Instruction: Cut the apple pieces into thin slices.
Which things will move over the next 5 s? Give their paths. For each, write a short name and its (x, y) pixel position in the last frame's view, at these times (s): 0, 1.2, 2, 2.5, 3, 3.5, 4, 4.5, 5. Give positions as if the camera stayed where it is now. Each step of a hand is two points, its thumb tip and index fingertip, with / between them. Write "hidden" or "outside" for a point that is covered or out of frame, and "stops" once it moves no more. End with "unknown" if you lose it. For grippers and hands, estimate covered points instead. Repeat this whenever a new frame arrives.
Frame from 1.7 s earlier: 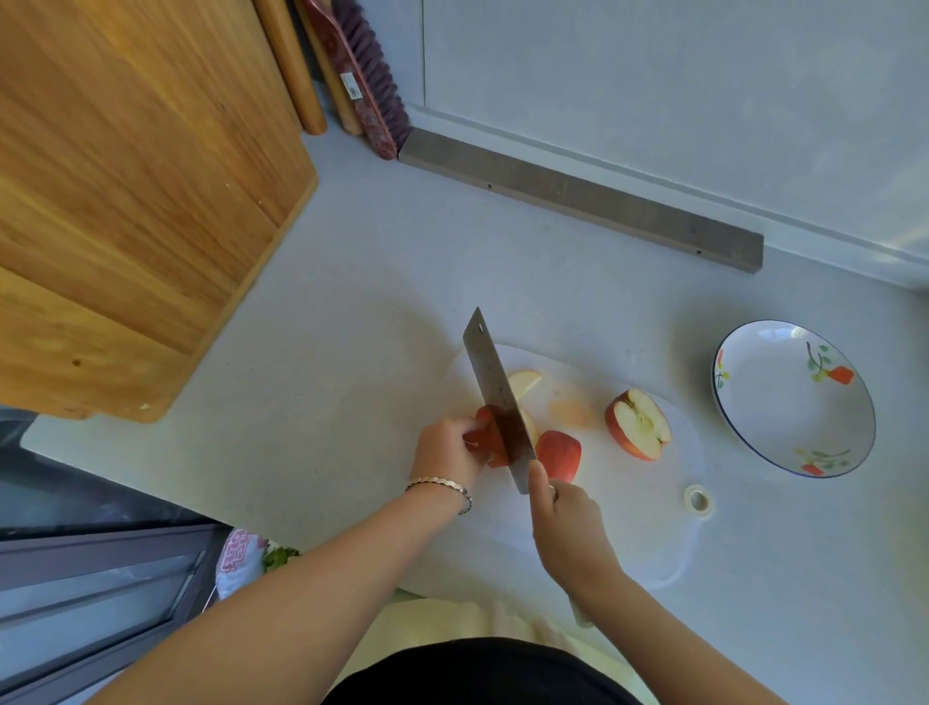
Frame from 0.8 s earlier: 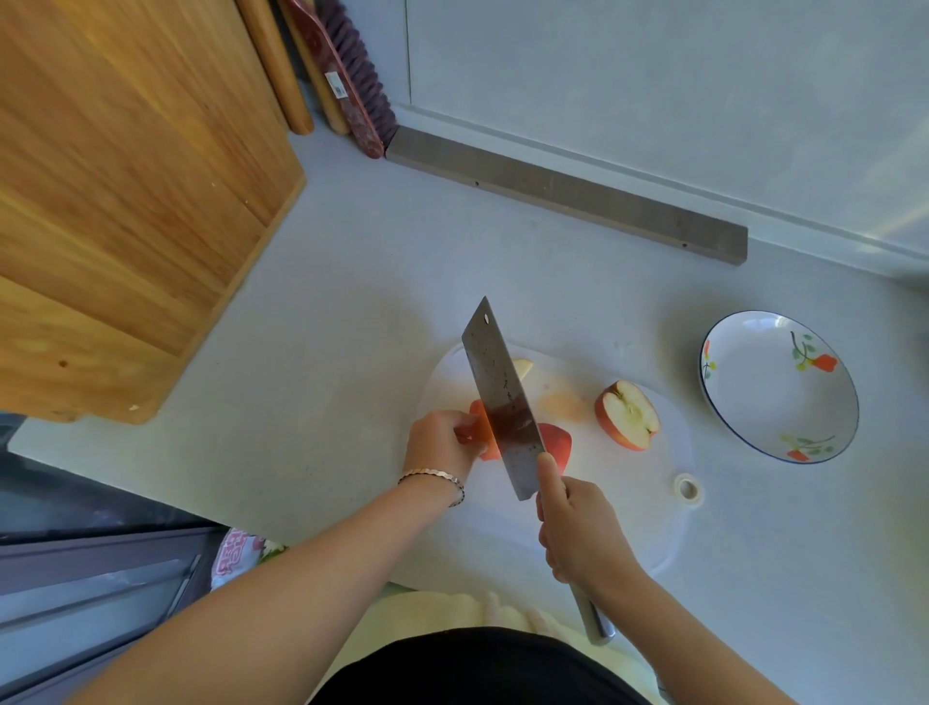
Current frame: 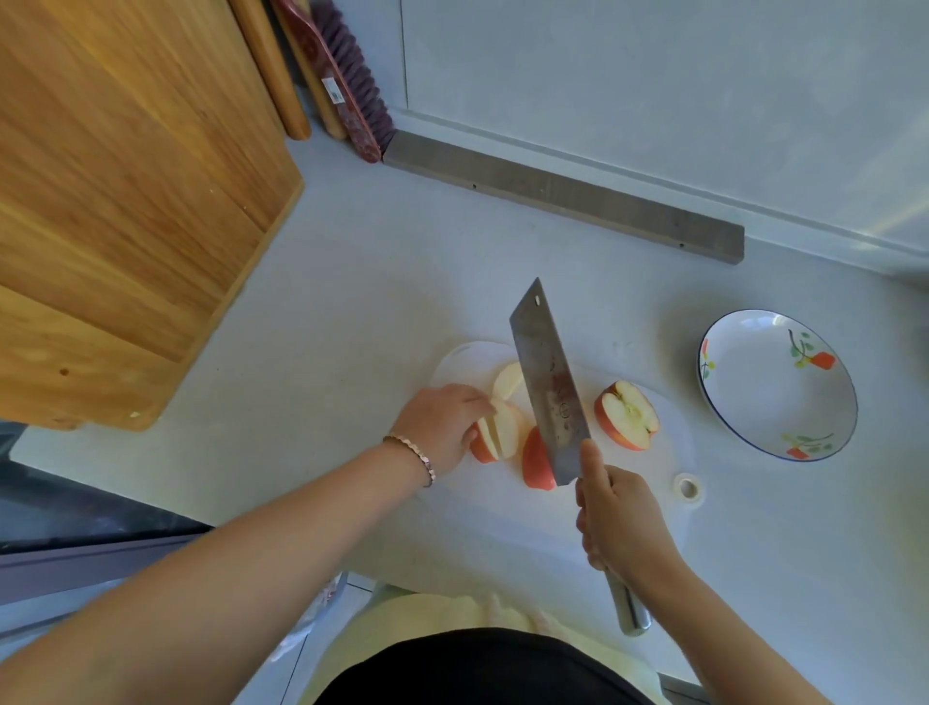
steel cleaver: (555, 394) (501, 409) (502, 397) (492, 409) (508, 388) (498, 396) (495, 401) (500, 395) (502, 412)
left hand: (474, 419)/(496, 397) (473, 435)/(495, 448) (472, 433)/(485, 450) (472, 434)/(482, 449) (470, 435)/(488, 452) (474, 430)/(484, 446) (475, 437)/(492, 448) (464, 437)/(487, 457) (472, 434)/(487, 448)
right hand: (579, 438)/(576, 504) (527, 447)/(531, 512) (530, 438)/(531, 497) (517, 447)/(526, 509) (535, 429)/(530, 486) (526, 435)/(527, 496) (516, 447)/(517, 504) (527, 437)/(532, 497) (530, 450)/(531, 515)

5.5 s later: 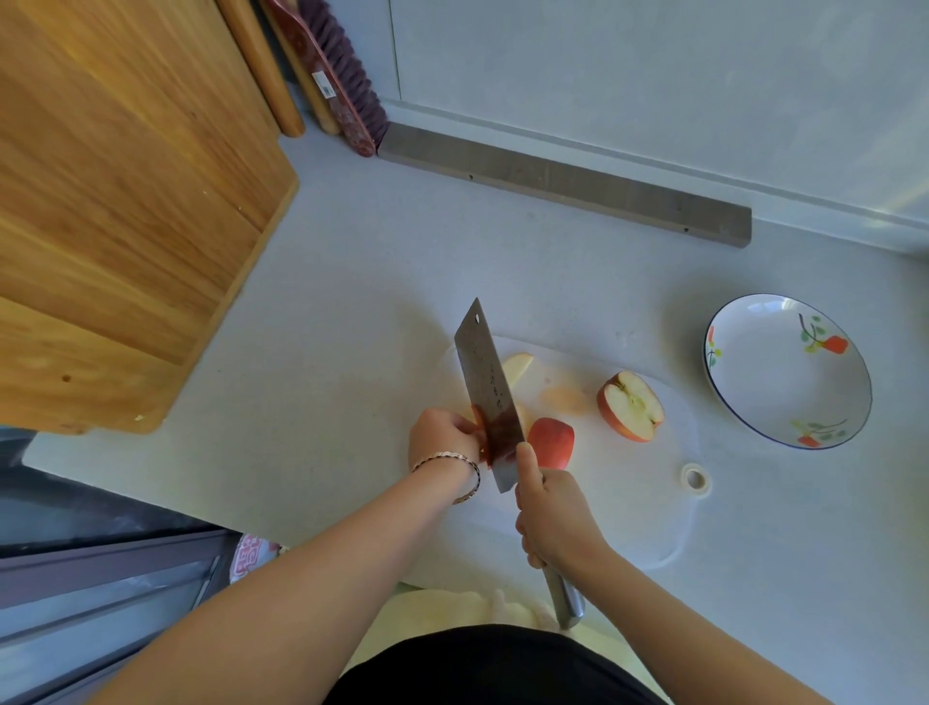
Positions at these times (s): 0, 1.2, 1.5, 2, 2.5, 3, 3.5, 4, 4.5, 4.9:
steel cleaver: (493, 404) (507, 424) (523, 415) (557, 453) (699, 397) (725, 407) (636, 438) (634, 414) (613, 416) (603, 425)
red apple quarter: (550, 443) (550, 443) (550, 443) (550, 443) (550, 443) (587, 465) (608, 464) (601, 451) stops
bunch of thin apple slices: hidden (494, 425) (511, 411) (498, 380) (505, 388) stops
left hand: (474, 441)/(489, 441) (517, 430)/(514, 360) (538, 448)/(535, 368) (511, 356)/(516, 328) (461, 391)/(476, 378) (558, 462)/(559, 415) (583, 464)/(562, 415) (579, 458)/(556, 415) (580, 458)/(559, 416) (585, 457)/(565, 419)
right hand: (517, 440)/(522, 503) (537, 458)/(574, 434) (568, 472)/(579, 436) (627, 456)/(669, 486) (744, 462)/(797, 532) (756, 464)/(753, 533) (670, 479)/(685, 541) (670, 451)/(674, 521) (647, 455)/(660, 521) (635, 462)/(653, 528)

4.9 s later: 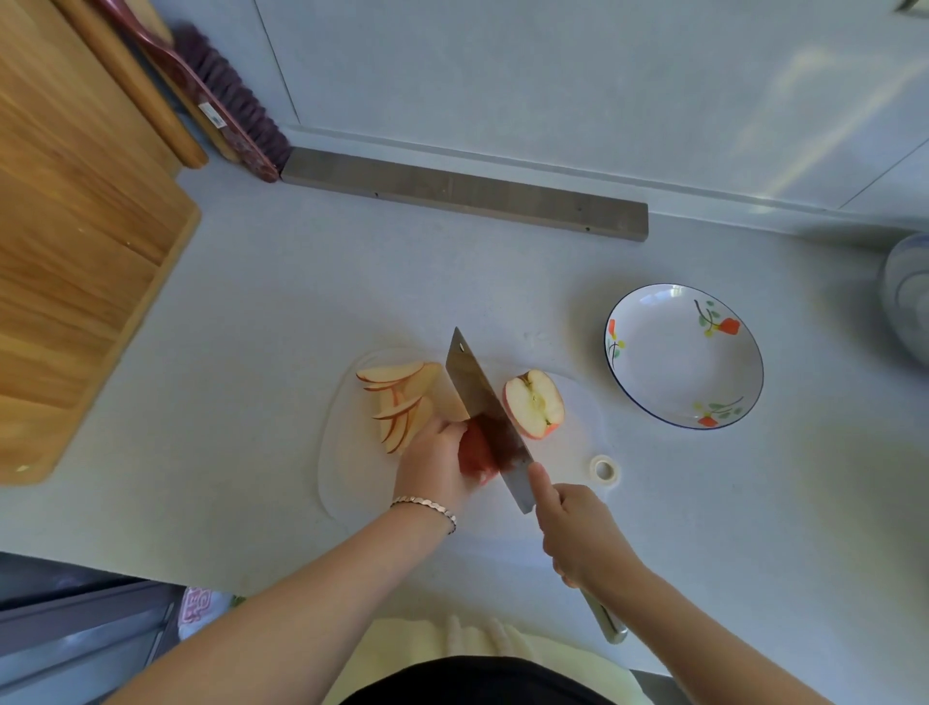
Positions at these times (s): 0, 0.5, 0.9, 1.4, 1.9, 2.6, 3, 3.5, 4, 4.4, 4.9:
steel cleaver: (496, 426) (505, 412) (497, 422) (503, 411) (494, 417) (506, 409) (493, 417) (493, 416) (492, 422) (507, 404) (502, 423)
right hand: (527, 460)/(548, 524) (539, 456)/(553, 519) (531, 464)/(544, 527) (529, 451)/(531, 509) (525, 460)/(544, 519) (533, 453)/(537, 511) (521, 461)/(535, 525) (519, 465)/(531, 522) (519, 474)/(533, 533) (535, 455)/(541, 514) (530, 471)/(541, 530)

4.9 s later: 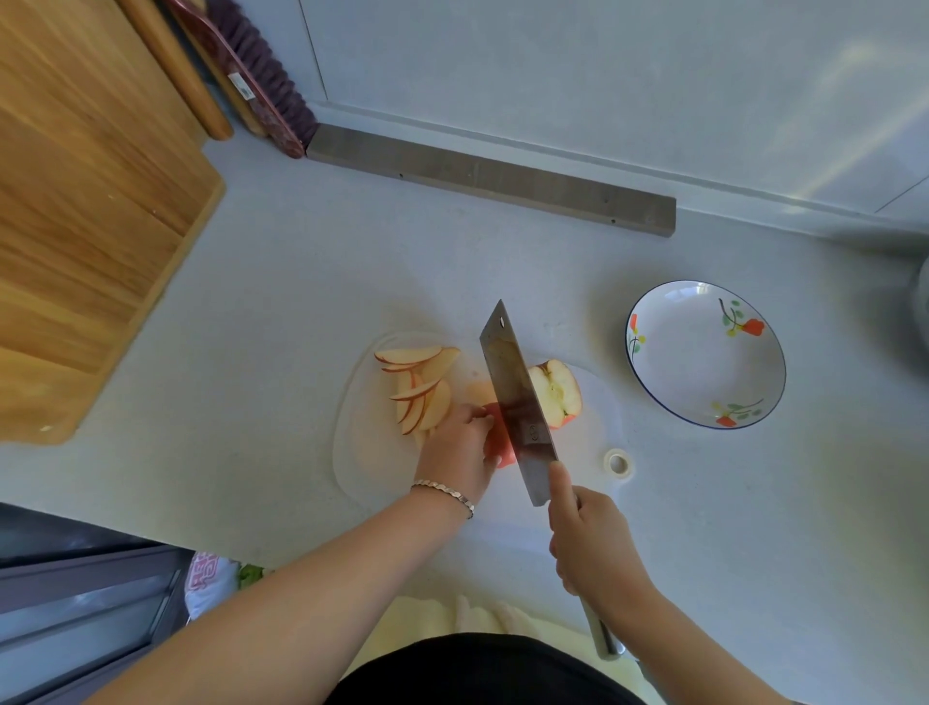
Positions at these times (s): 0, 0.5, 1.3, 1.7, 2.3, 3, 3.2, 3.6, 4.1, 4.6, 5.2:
steel cleaver: (521, 411) (519, 405) (506, 399) (508, 414) (524, 397) (507, 417) (515, 411) (531, 408) (455, 407) (433, 430) (438, 452)
red apple quarter: (499, 436) (497, 435) (488, 438) (490, 439) (490, 436) (489, 438) (491, 436) (490, 436) (486, 451) hidden hidden
bunch of thin apple slices: hidden hidden hidden hidden hidden hidden (550, 420) (565, 418) (479, 418) (440, 422) (439, 384)
left hand: (497, 442)/(492, 412) (510, 445)/(499, 403) (494, 457)/(480, 418) (494, 452)/(486, 421) (492, 457)/(481, 414) (489, 442)/(488, 415) (488, 442)/(488, 408) (491, 452)/(484, 410) (470, 409)/(474, 383) (438, 378)/(430, 334) (446, 391)/(453, 349)
right hand: (547, 461)/(556, 519) (541, 449)/(545, 506) (533, 447)/(545, 505) (536, 460)/(544, 517) (551, 447)/(561, 505) (533, 460)/(541, 515) (536, 457)/(541, 515) (555, 450)/(559, 510) (486, 434)/(526, 469) (458, 456)/(503, 434) (492, 448)/(556, 464)

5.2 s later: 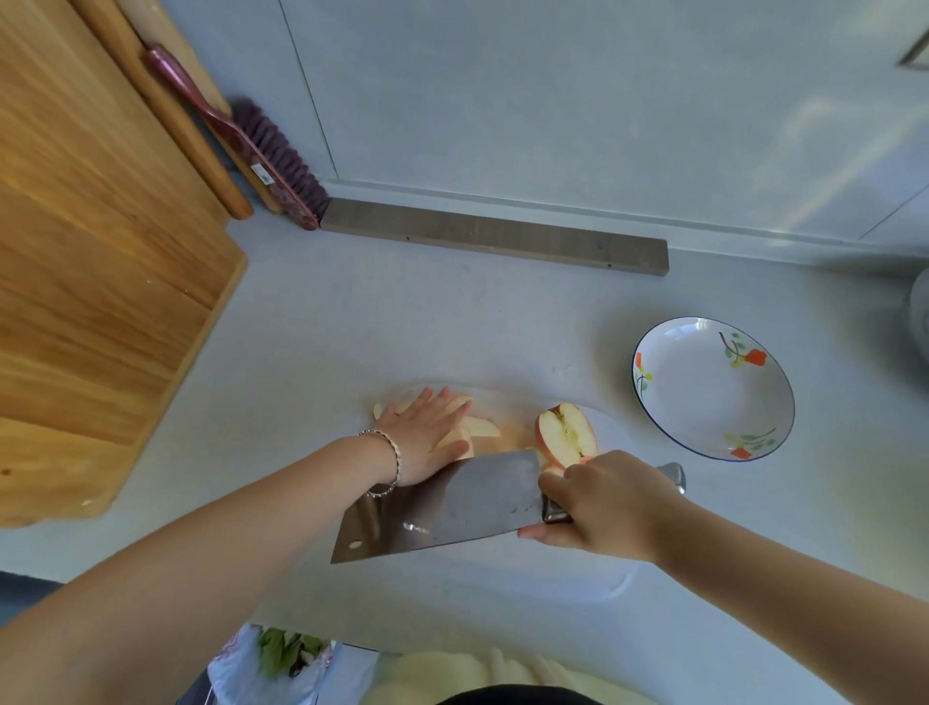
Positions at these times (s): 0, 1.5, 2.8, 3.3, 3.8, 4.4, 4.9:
steel cleaver: (462, 504) (552, 458) (549, 449) (552, 458) (538, 437) (543, 444) (547, 464)
bunch of thin apple slices: (456, 433) (428, 451) stops
left hand: (464, 441)/(467, 399) (534, 489)/(531, 452) (522, 484)/(501, 461) (520, 487)/(513, 476) stops
right hand: (514, 499)/(577, 509) (581, 495)/(589, 557) (578, 489)/(580, 553) (583, 496)/(589, 562) (560, 476)/(561, 538) (572, 485)/(575, 548) (578, 509)/(584, 574)

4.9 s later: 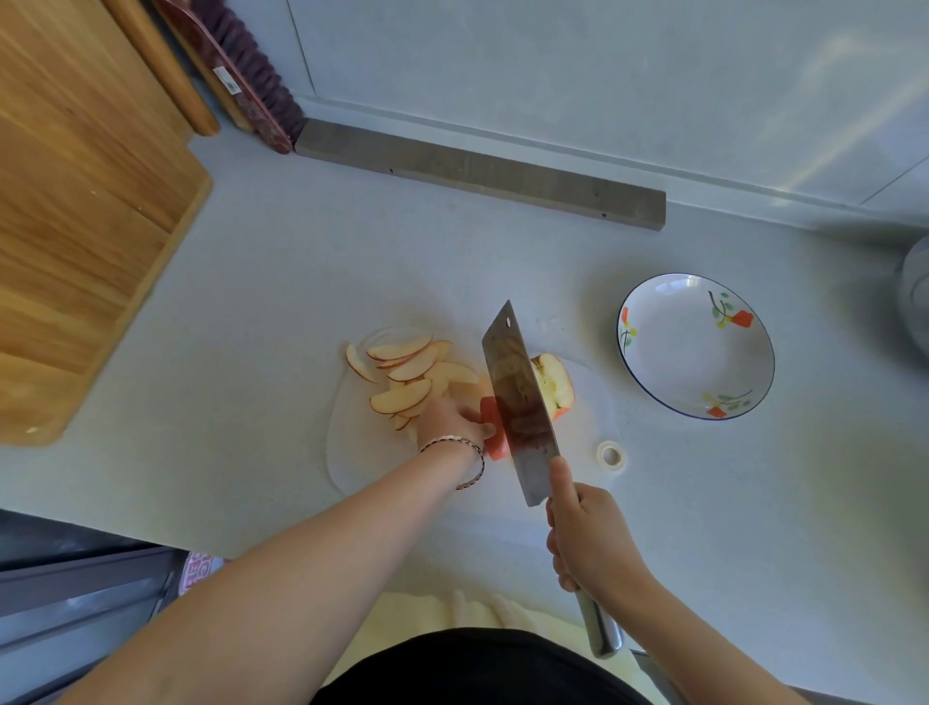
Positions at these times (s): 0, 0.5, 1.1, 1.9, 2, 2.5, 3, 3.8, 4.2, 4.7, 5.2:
steel cleaver: (523, 411) (518, 389) (519, 398) (530, 376) (524, 381) (527, 404) (508, 401) (530, 388) (524, 397) (507, 408) (558, 376)
red apple quarter: (493, 427) (496, 428) (496, 429) (499, 428) (500, 428) (498, 428) (492, 429) (500, 427) (498, 428) (507, 430) (516, 432)
left hand: (493, 432)/(492, 425) (492, 436)/(492, 423) (493, 435)/(497, 430) (501, 430)/(500, 426) (500, 430)/(499, 426) (497, 433)/(495, 426) (488, 432)/(494, 430) (491, 428)/(509, 439) (491, 431)/(503, 430) (468, 435)/(483, 430) (479, 403)/(483, 420)
right hand: (550, 456)/(551, 519) (540, 432)/(539, 485) (543, 446)/(543, 507) (552, 422)/(547, 483) (547, 425)/(544, 487) (552, 449)/(550, 512) (527, 446)/(526, 503) (555, 430)/(552, 492) (549, 438)/(547, 499) (534, 452)/(538, 512) (585, 422)/(587, 483)

